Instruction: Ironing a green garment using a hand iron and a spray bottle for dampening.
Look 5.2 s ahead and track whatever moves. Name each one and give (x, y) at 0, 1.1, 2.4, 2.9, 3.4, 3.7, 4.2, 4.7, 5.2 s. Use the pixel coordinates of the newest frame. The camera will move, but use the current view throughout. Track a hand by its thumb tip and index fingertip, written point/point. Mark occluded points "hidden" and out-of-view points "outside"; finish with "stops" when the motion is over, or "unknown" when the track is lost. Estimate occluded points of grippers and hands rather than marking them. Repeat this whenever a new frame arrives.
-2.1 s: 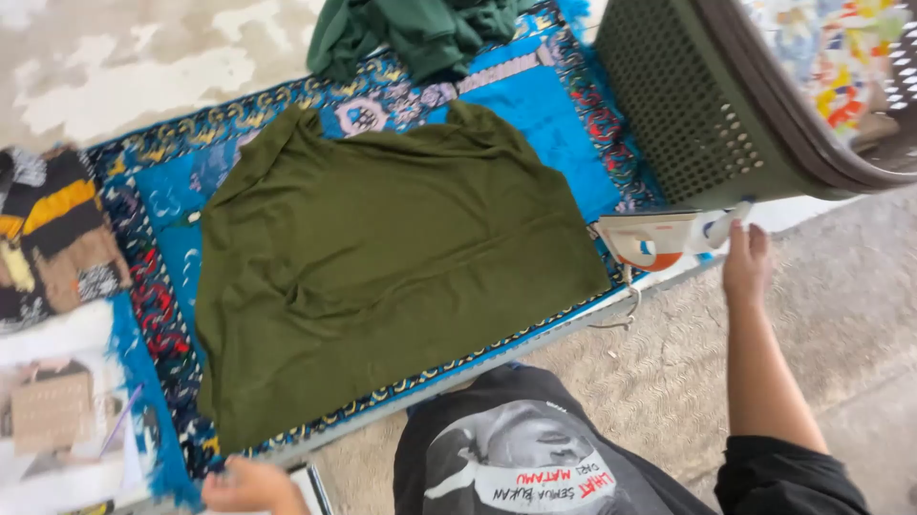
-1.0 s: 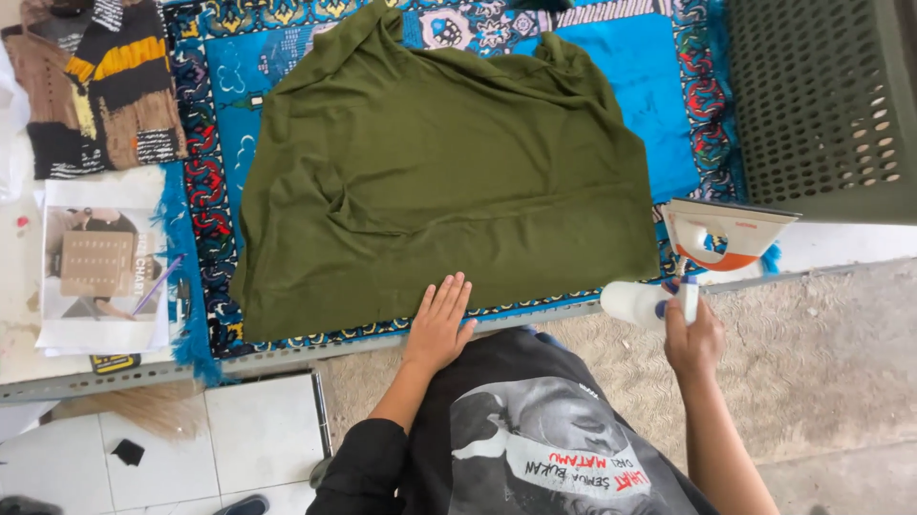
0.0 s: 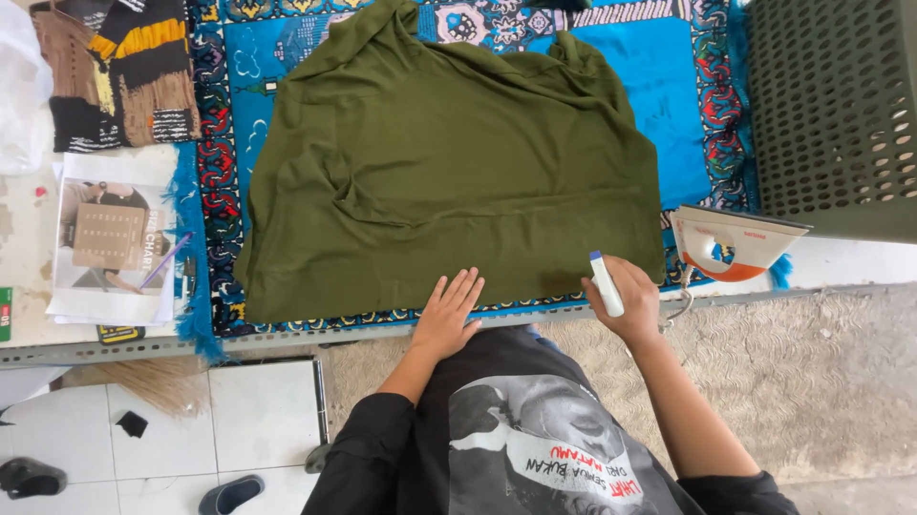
white spray bottle: (606, 288) (613, 362) (577, 343) (487, 318) (437, 318) (474, 322) (506, 342) (519, 346) (540, 342)
left hand: (480, 322)/(484, 279) (454, 328)/(462, 293) (417, 326)/(402, 290) (297, 338)/(267, 330) (266, 313)/(257, 314) (258, 317)/(259, 321) (378, 297)/(372, 291) (352, 292)/(356, 300) (375, 283)/(379, 289)
right hand: (582, 282)/(596, 262) (595, 352)/(592, 340) (556, 342)/(549, 331) (449, 335)/(439, 324) (389, 342)/(380, 329) (420, 338)/(412, 324) (455, 354)/(446, 340) (467, 349)/(462, 339) (500, 348)/(496, 335)

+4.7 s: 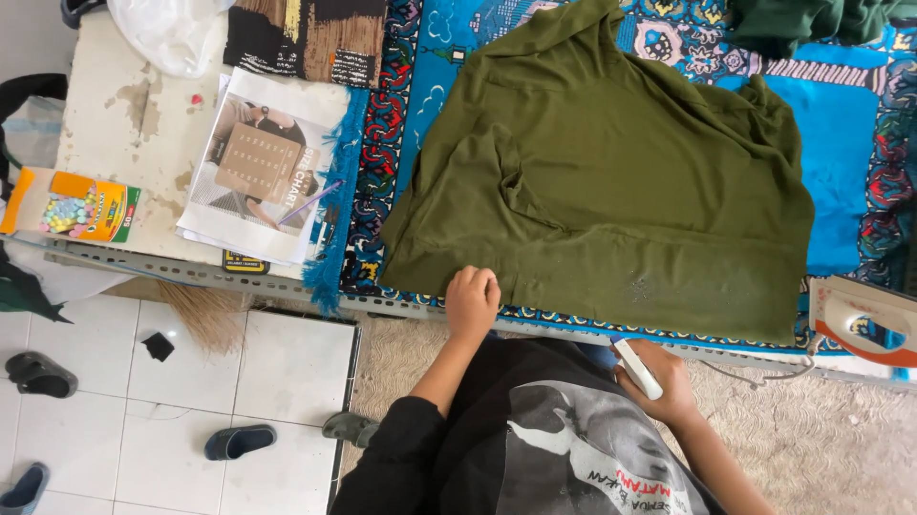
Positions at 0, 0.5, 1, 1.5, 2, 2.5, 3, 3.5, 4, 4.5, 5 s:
white spray bottle: (638, 372) (655, 372) (716, 389) outside outside outside stops
white and orange iron: (865, 322) (865, 322) (865, 322) (865, 322) (865, 322) (865, 322) (837, 314) (640, 301) (640, 292) (630, 304) (648, 296)
left hand: (489, 279)/(491, 288) (514, 276)/(514, 283) (508, 287)/(508, 298) (503, 419)/(505, 436) (540, 411)/(536, 428) (539, 379)/(533, 399) (601, 335)/(603, 295) (592, 342)/(594, 298) (586, 348)/(594, 304) (585, 350)/(588, 303) (583, 347)/(582, 301)
right hand: (620, 367)/(614, 355) (646, 372)/(642, 359) (708, 379)/(710, 364) outside outside (876, 363)/outside (851, 334)/(860, 345) (656, 319)/(663, 301) (645, 309)/(657, 295) (641, 325)/(648, 308) (661, 314)/(670, 299)

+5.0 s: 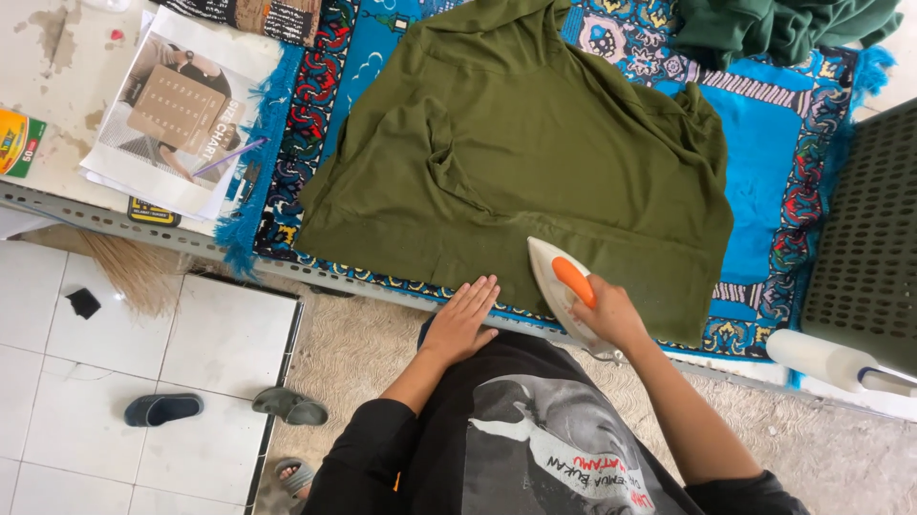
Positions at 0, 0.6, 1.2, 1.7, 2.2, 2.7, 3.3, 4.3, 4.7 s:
white and orange iron: (572, 292) (642, 303) (689, 323) (715, 380) (716, 376) (759, 322) (828, 300) (812, 317) (812, 317)
left hand: (497, 333)/(499, 287) (496, 331)/(498, 287) (495, 327)/(498, 286) (566, 324)/(582, 307) (593, 328)/(600, 320) (600, 340)/(615, 308) (601, 338)/(614, 306) (564, 235)/(573, 203) (558, 235)/(557, 230)
right hand: (575, 308)/(586, 295) (646, 314)/(656, 300) (695, 334)/(703, 326) (712, 393)/(719, 391) (717, 394)/(724, 386) (763, 344)/(770, 343) (789, 304)/(811, 311) (678, 269)/(699, 231) (690, 278)/(695, 271)

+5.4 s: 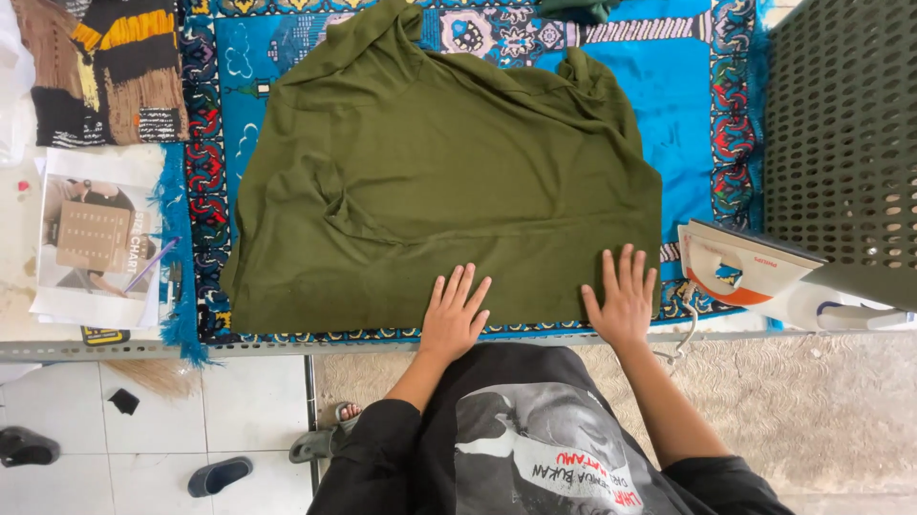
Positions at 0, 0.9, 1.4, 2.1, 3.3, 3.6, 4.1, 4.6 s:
white and orange iron: (744, 267) (744, 267) (744, 267) (744, 267) (502, 300) (499, 304) (494, 307) (496, 296)
left hand: (487, 310)/(490, 277) (472, 301)/(457, 265) (469, 302)/(454, 265) (465, 305)/(450, 270) (459, 283)/(453, 244) stops
right hand: (584, 285)/(606, 250) (585, 287)/(605, 250) (590, 289)/(614, 253) (720, 300)/(780, 312) (505, 294)/(522, 281) (499, 298)/(519, 286) (495, 301)/(515, 291) (495, 286)/(516, 276)

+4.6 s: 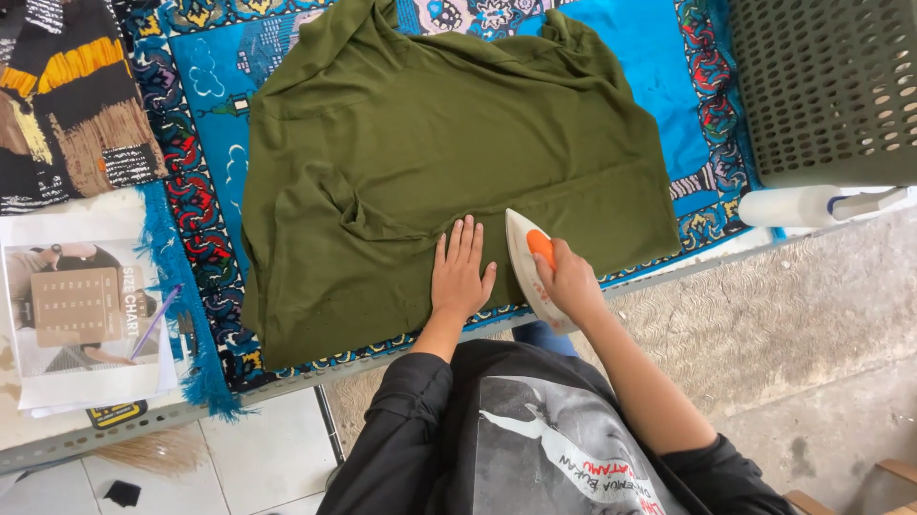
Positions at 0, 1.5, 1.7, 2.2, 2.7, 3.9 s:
white and orange iron: (540, 267) (556, 280) (523, 292) (526, 276) (587, 252) (596, 260)
left hand: (494, 264)/(481, 225) (491, 263)/(479, 225) (489, 259)/(478, 221) (479, 272)/(472, 235) (480, 272)/(465, 233) (481, 272)/(465, 233)
right hand: (535, 259)/(550, 246) (554, 271)/(567, 261) (518, 295)/(533, 280) (521, 274)/(538, 262) (591, 234)/(605, 235) (596, 240)/(610, 240)

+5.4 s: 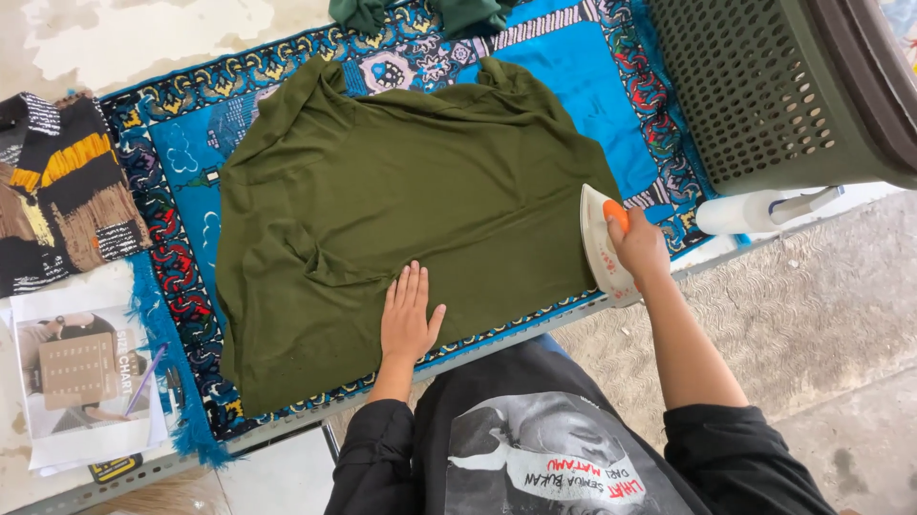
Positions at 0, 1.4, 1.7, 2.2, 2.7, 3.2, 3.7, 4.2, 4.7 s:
white and orange iron: (610, 243) (408, 330) (392, 339) (327, 369) (320, 372) (317, 370) (296, 369) (416, 343) (420, 347)
left hand: (443, 307)/(425, 271) (282, 413)/(251, 413) (272, 403)/(258, 409) (263, 409)/(258, 409) (256, 415)/(258, 413) (263, 414)/(263, 412) (261, 411)/(261, 410) (250, 413)/(250, 412) (258, 409)/(253, 409)
right hand: (609, 219)/(625, 222) (396, 345)/(401, 321) (381, 353)/(386, 327) (312, 381)/(322, 354) (313, 389)/(319, 363) (308, 383)/(316, 357) (288, 368)/(290, 345) (409, 351)/(413, 326) (418, 375)/(413, 349)

